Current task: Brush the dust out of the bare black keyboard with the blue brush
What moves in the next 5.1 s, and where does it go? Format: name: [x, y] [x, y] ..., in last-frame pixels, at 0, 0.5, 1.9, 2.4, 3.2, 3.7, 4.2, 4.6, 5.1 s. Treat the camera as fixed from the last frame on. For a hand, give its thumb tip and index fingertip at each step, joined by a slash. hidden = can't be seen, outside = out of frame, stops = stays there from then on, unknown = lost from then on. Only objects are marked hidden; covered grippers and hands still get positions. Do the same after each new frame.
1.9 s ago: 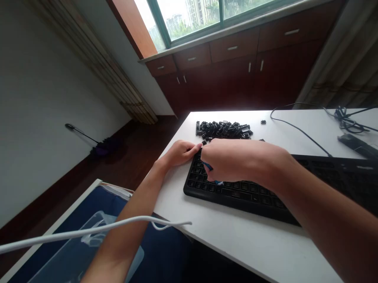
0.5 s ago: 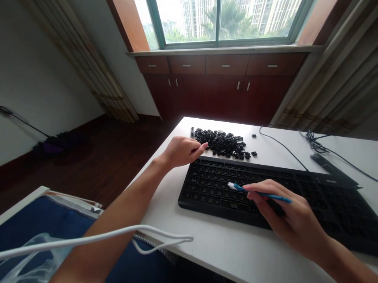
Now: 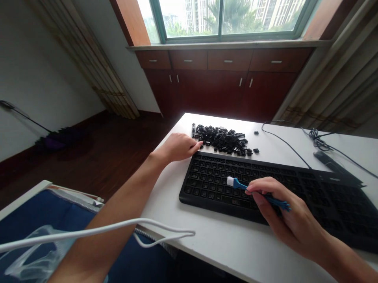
small blue brush with white bristles: [256, 193] [250, 196] [258, 195] [259, 194] [263, 192] [264, 192] [267, 191] stops
right hand: [259, 203]/[251, 191] [254, 205]/[244, 197] [261, 201]/[253, 198] [262, 200]/[254, 196] [265, 196]/[257, 196] [267, 195]/[259, 197] [268, 191]/[263, 195] [271, 191]/[265, 196] [272, 191]/[267, 196]

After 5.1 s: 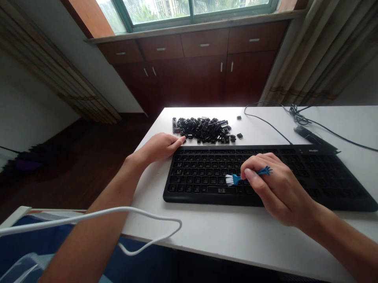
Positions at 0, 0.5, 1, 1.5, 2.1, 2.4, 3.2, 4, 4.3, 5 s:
small blue brush with white bristles: [247, 176] [248, 178] [250, 195] [249, 178] [246, 166] [246, 166] [249, 194] [248, 173] stops
right hand: [250, 176]/[245, 181] [251, 180]/[247, 185] [255, 201]/[245, 207] [252, 177]/[246, 183] [247, 159]/[243, 168] [247, 165]/[242, 168] [251, 198]/[241, 199] [249, 175]/[247, 178] [250, 183]/[248, 185] [250, 180]/[248, 183]

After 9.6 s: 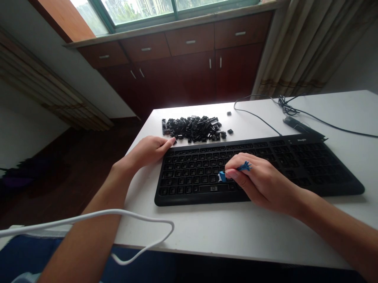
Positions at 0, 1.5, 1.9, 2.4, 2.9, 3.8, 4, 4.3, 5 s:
small blue brush with white bristles: [233, 171] [231, 169] [232, 171] [238, 169] [237, 165] [238, 163] [238, 162] [240, 160] [242, 160]
right hand: [231, 178]/[230, 178] [228, 175]/[227, 177] [232, 175]/[234, 180] [236, 171]/[240, 178] [234, 166]/[234, 170] [233, 167]/[238, 169] [232, 165]/[232, 165] [235, 165]/[233, 163] [238, 166]/[232, 162]

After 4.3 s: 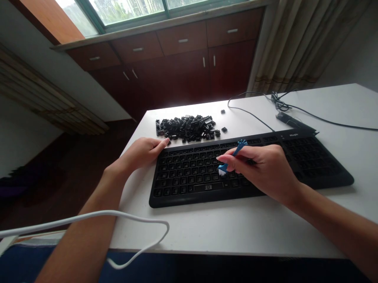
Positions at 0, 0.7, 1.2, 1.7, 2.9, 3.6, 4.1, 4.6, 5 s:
small blue brush with white bristles: [232, 159] [233, 158] [233, 156] [233, 151] [244, 138] [233, 146] [237, 152] stops
right hand: [226, 163]/[225, 162] [228, 164]/[222, 161] [229, 158]/[224, 157] [230, 156]/[223, 152] [243, 141]/[231, 137] [234, 148]/[232, 146] [236, 144]/[231, 153] [237, 142]/[236, 154] [233, 146]/[236, 155]

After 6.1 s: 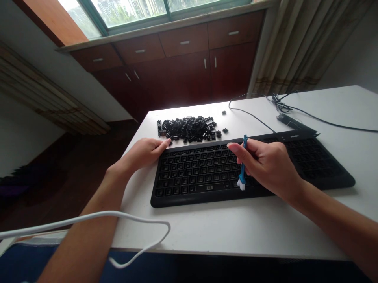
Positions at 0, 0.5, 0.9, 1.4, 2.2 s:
right hand: [233, 151]/[243, 164] [234, 150]/[246, 164] [235, 148]/[246, 164] [238, 147]/[238, 163] [237, 161]/[243, 175]

